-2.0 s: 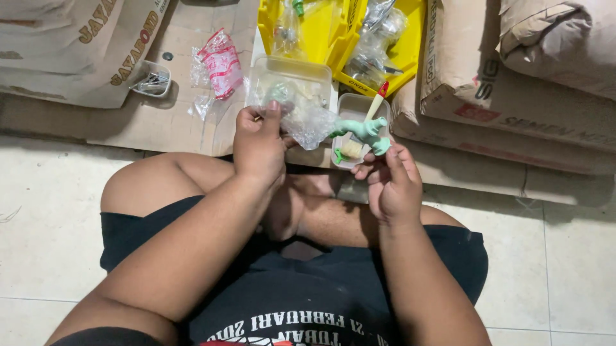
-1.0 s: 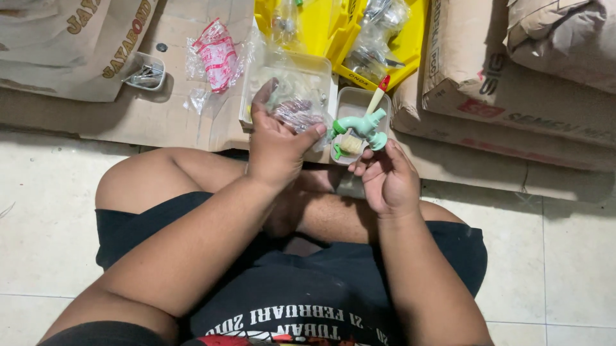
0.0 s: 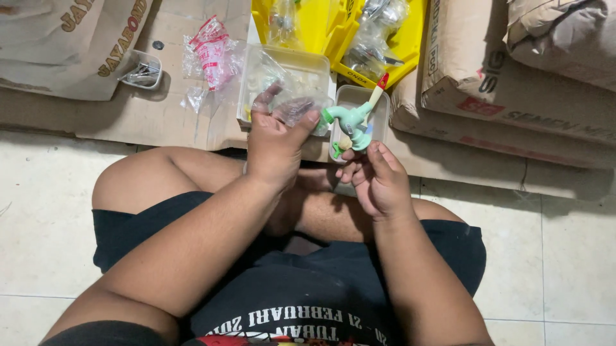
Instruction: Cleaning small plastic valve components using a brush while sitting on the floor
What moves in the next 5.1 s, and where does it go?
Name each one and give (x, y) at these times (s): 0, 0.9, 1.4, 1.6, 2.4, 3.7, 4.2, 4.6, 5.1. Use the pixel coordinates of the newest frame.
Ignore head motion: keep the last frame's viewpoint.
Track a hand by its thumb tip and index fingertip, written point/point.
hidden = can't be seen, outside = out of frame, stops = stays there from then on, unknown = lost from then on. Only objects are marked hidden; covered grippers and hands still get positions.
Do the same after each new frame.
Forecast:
mint green plastic faucet: (351, 120) (334, 124) (329, 130) (329, 130) (344, 137) (359, 144) (355, 164) (355, 152) (355, 157)
clear plastic bag: (287, 99) (315, 111) (308, 109) (311, 112) (330, 135) (351, 137) (359, 170) (358, 155) (337, 186)
left hand: (313, 110)/(278, 91) (333, 127)/(289, 83) (341, 116)/(296, 88) (340, 124)/(300, 90) (360, 155)/(347, 117) (359, 167)/(359, 161) (344, 176)/(360, 148) (349, 170)/(352, 132) (355, 155)/(354, 141)
right hand: (371, 145)/(360, 148) (355, 149)/(348, 157) (344, 159)/(341, 162) (346, 158)/(342, 156) (359, 157)/(358, 134) (365, 158)/(372, 132) (367, 160)/(363, 149) (373, 147)/(371, 140) (381, 150)/(373, 125)

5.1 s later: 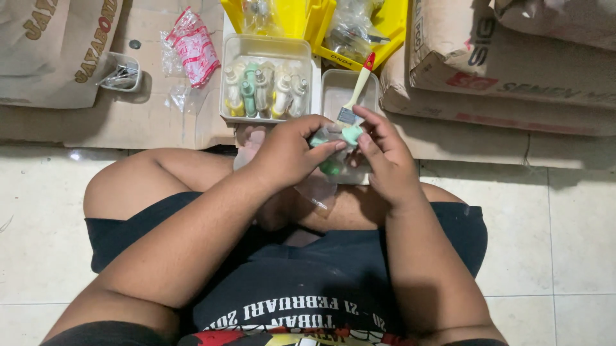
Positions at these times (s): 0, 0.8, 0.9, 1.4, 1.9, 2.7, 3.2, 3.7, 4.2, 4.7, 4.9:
mint green plastic faucet: (342, 144) (340, 148) (341, 149) (338, 147) (329, 155) (339, 157) (305, 127) (304, 131) (309, 137) (305, 127) (301, 125)
clear plastic bag: (325, 176) (334, 173) (340, 174) (335, 163) (328, 160) (350, 149) (324, 117) (319, 111) (325, 116) (321, 108) (317, 106)
left hand: (341, 142)/(340, 127) (337, 142)/(338, 126) (334, 146)/(333, 134) (317, 141)/(314, 135) (326, 132)/(324, 128) (329, 154)/(331, 133) (294, 119)/(296, 93) (294, 129)/(285, 100) (300, 133)/(295, 110) (294, 122)/(290, 102) (289, 119)/(284, 100)
right hand: (367, 134)/(359, 108) (352, 141)/(351, 136) (351, 140)/(350, 137) (353, 144)/(352, 142) (353, 154)/(349, 150) (360, 137)/(374, 141) (362, 125)/(364, 114) (324, 134)/(324, 122) (326, 128)/(327, 115) (331, 134)/(332, 121) (329, 128)/(335, 123)

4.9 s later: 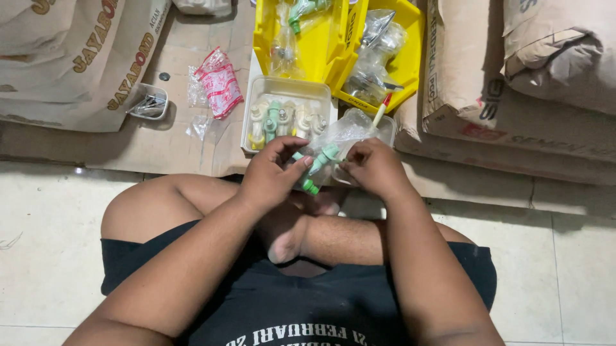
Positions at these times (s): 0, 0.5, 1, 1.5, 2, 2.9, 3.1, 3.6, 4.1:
mint green plastic faucet: (319, 162) (322, 167) (333, 180) (335, 183) (337, 184) (325, 191) (326, 190) (332, 189) (344, 187)
clear plastic bag: (335, 146) (344, 162) (350, 177) (353, 176) (353, 174) (344, 175) (345, 173) (348, 171) (348, 187)
small green faucet handle: hidden (387, 143) (369, 164) (361, 171) (360, 171) (336, 177) (335, 177) (340, 172) hidden
left hand: (309, 157)/(305, 138) (312, 169)/(311, 149) (320, 178)/(324, 156) (320, 178)/(327, 154) (321, 180)/(333, 153) (342, 209)/(322, 160) (338, 206)/(327, 160) (340, 204)/(338, 153) (348, 209)/(347, 166)
right hand: (343, 165)/(348, 160) (389, 142)/(391, 132) (366, 169)/(366, 164) (367, 177)/(373, 158) (376, 167)/(378, 144) (374, 174)/(367, 146) (360, 176)/(362, 145) (370, 172)/(377, 155) (357, 184)/(350, 173)

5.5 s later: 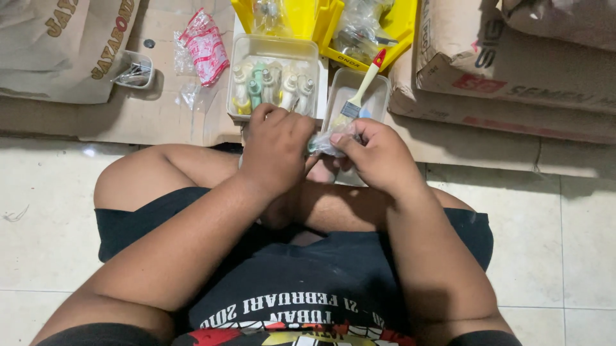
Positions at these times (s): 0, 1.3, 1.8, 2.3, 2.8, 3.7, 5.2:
mint green plastic faucet: (318, 144) (315, 141) (316, 140) (321, 146) (304, 137) (325, 151) (309, 140)
clear plastic bag: (326, 143) (322, 139) (321, 140) (324, 144) (308, 135) (326, 150) (313, 138)
left hand: (315, 154)/(311, 132) (310, 155)/(316, 131) (307, 151)/(320, 127) (313, 146)/(325, 135) (304, 145)/(314, 124) (320, 154)/(328, 141) (310, 146)/(321, 124)
right hand: (335, 139)/(338, 150) (335, 144)/(331, 129) (334, 147)/(327, 137) (334, 142)/(340, 128) (323, 141)/(317, 128) (336, 145)/(337, 139) (316, 141)/(324, 130)

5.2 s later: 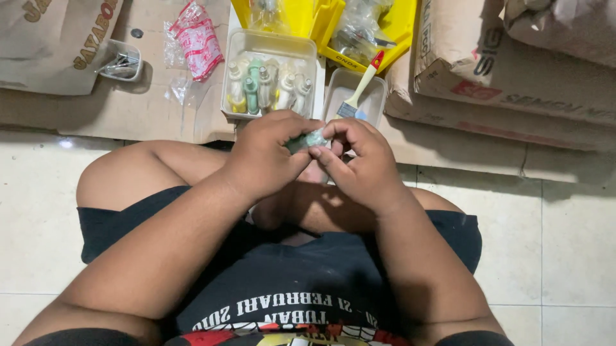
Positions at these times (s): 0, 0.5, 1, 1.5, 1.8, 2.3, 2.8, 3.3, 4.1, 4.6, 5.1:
mint green plastic faucet: (308, 142) (330, 145) (330, 156) (313, 142) (322, 136) (289, 49) (267, 45) (269, 52) stops
clear plastic bag: (313, 140) (331, 143) (330, 155) (316, 140) (325, 134) (292, 49) (268, 44) (270, 51) (275, 50) stops
green faucet in plastic wrapper: hidden hidden hidden hidden hidden hidden outside outside outside outside (335, 85)
left hand: (309, 148)/(321, 127) (326, 156)/(340, 128) (321, 164)/(341, 143) (316, 154)/(316, 130) (322, 147)/(326, 119) (275, 59)/(276, 31) (240, 39)/(238, 30) (243, 45)/(252, 40) (238, 40)/(239, 29) (229, 29)/(225, 13) (323, 121)/(321, 70)
right hand: (316, 144)/(324, 133) (341, 140)/(342, 130) (338, 152)/(341, 139) (326, 137)/(331, 130) (334, 133)/(338, 117) (317, 58)/(320, 52) (287, 50)/(289, 41) (287, 57)/(288, 55) outside outside (337, 97)/(328, 92)

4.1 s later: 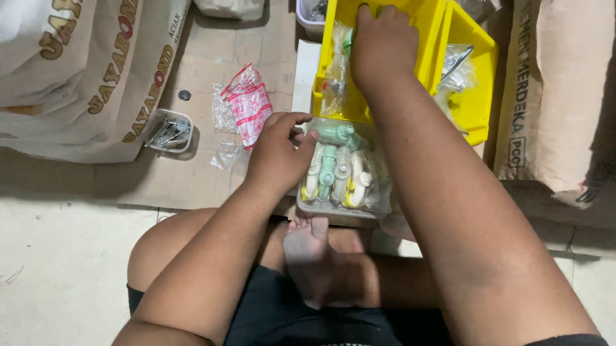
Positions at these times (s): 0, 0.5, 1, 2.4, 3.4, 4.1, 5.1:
green faucet in plastic wrapper: (347, 40) (386, 18) (435, 214) (399, 244) (397, 255) (386, 250) (391, 253)
left hand: (312, 134)/(311, 119) (315, 137)/(312, 121) (419, 249)/(429, 208) (401, 257)/(390, 240) (395, 264)/(388, 250) (381, 249)/(372, 231) (370, 229)/(363, 232)
right hand: (370, 41)/(367, 20) (388, 55)/(404, 28) (428, 217)/(415, 206) (419, 237)/(416, 229) (444, 239)/(450, 229) (442, 247)/(442, 229) (445, 243)/(438, 239)

